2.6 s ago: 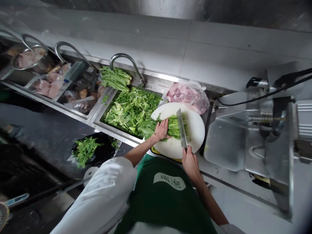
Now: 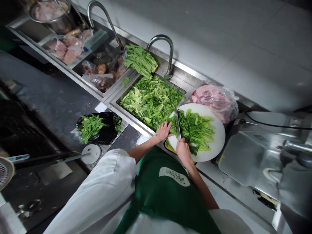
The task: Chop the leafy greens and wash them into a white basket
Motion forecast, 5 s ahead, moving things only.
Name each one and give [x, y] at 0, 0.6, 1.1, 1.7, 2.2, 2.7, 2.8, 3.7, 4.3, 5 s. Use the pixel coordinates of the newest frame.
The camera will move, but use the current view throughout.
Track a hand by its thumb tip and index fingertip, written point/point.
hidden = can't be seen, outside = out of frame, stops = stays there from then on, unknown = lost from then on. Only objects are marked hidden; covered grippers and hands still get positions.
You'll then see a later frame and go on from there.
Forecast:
steel cleaver: [178, 125] [185, 123] [179, 126] [173, 125] [176, 127] [175, 127] [177, 128] [195, 136] [212, 158] [182, 123]
bunch of leafy greens: [192, 130] [195, 131] [193, 131] [193, 130] [193, 129] [193, 129] [193, 129] [193, 129] [193, 129] [185, 110]
left hand: [173, 133]/[171, 122] [172, 130]/[175, 124] [170, 135]/[167, 124] [171, 136]/[172, 130] [165, 121]/[164, 119] [162, 124]/[160, 122] [144, 125]/[143, 124] unknown
right hand: [180, 141]/[181, 142] [188, 138]/[189, 140] [185, 145]/[187, 146] [179, 141]/[181, 142] [180, 143]/[182, 145] [178, 144]/[180, 146] [178, 144]/[181, 147] [187, 157]/[190, 159] [199, 171]/[200, 170] [167, 130]/[170, 129]

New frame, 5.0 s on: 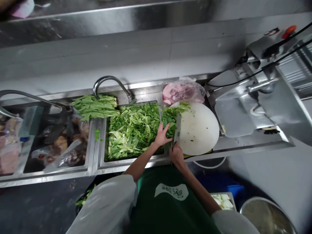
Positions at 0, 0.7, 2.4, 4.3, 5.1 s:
steel cleaver: [177, 130] [197, 131] [191, 132] [189, 133] [195, 130]
left hand: [172, 139]/[169, 124] [164, 118]/[165, 114] unknown
right hand: [172, 148]/[174, 143] [193, 151]/[195, 147] [188, 152]/[191, 148] [185, 151]/[187, 153] unknown

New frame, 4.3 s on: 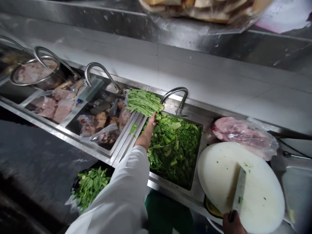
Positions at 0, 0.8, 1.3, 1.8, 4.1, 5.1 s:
steel cleaver: [239, 191] [247, 191] [252, 191] [264, 198] [274, 206] [257, 196]
bunch of leafy greens: hidden [138, 110] [195, 151] [223, 173] [215, 176] [226, 169]

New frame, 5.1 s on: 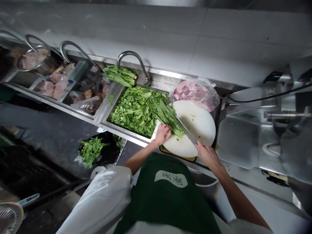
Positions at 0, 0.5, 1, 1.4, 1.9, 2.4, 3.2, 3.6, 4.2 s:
steel cleaver: [186, 131] [181, 131] [185, 135] [185, 139] [185, 138] [181, 136] [183, 140] [186, 141] [196, 140]
left hand: [170, 130]/[172, 128] [178, 131]/[177, 132] [173, 137]/[174, 135] [175, 135]/[176, 134] [176, 135]/[176, 134] [175, 136]/[176, 136] [175, 137]/[175, 137] [173, 134]/[173, 134] [185, 124]/[185, 125]
right hand: [196, 146]/[198, 145] [192, 146]/[192, 143] [193, 148]/[195, 147] [198, 155]/[197, 154] [196, 151]/[197, 150] [195, 150]/[196, 150] [194, 151]/[196, 152] [197, 152]/[199, 154] [205, 155]/[206, 155]

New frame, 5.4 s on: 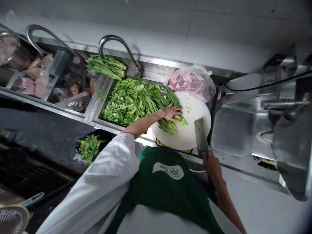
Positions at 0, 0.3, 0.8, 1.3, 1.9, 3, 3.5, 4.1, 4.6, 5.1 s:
steel cleaver: [201, 137] [198, 137] [188, 119] [181, 116] [170, 117] hidden hidden [183, 115] [206, 136] [201, 127]
bunch of leafy greens: [166, 110] [170, 116] [175, 121] [167, 123] [162, 122] [132, 128] [132, 128] [132, 128] [173, 122] [184, 119]
left hand: [178, 122]/[182, 116] [168, 129]/[173, 119] [170, 130]/[168, 113] [164, 132]/[162, 113] [160, 128]/[160, 121] [153, 128]/[154, 128] unknown
right hand: [205, 153]/[206, 156] [201, 152]/[202, 153] [192, 138]/[192, 138] [183, 131]/[184, 131] [170, 132]/[172, 132] unknown

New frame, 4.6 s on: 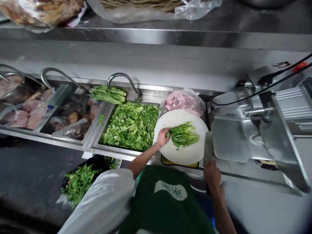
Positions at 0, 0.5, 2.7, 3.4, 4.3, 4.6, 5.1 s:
steel cleaver: [208, 148] [201, 140] hidden [177, 135] stops
bunch of leafy greens: [184, 135] [191, 131] hidden hidden hidden hidden hidden
bunch of leafy greens: hidden hidden [105, 112] [110, 119] [154, 116] [160, 120] [165, 125]
left hand: [171, 135]/[172, 129] [194, 145]/[194, 129] [110, 113]/[113, 114] [111, 123]/[120, 124] [161, 134]/[155, 126] [156, 131]/[154, 128] [165, 132]/[161, 128]
right hand: [208, 163]/[208, 164] [201, 155]/[201, 156] unknown

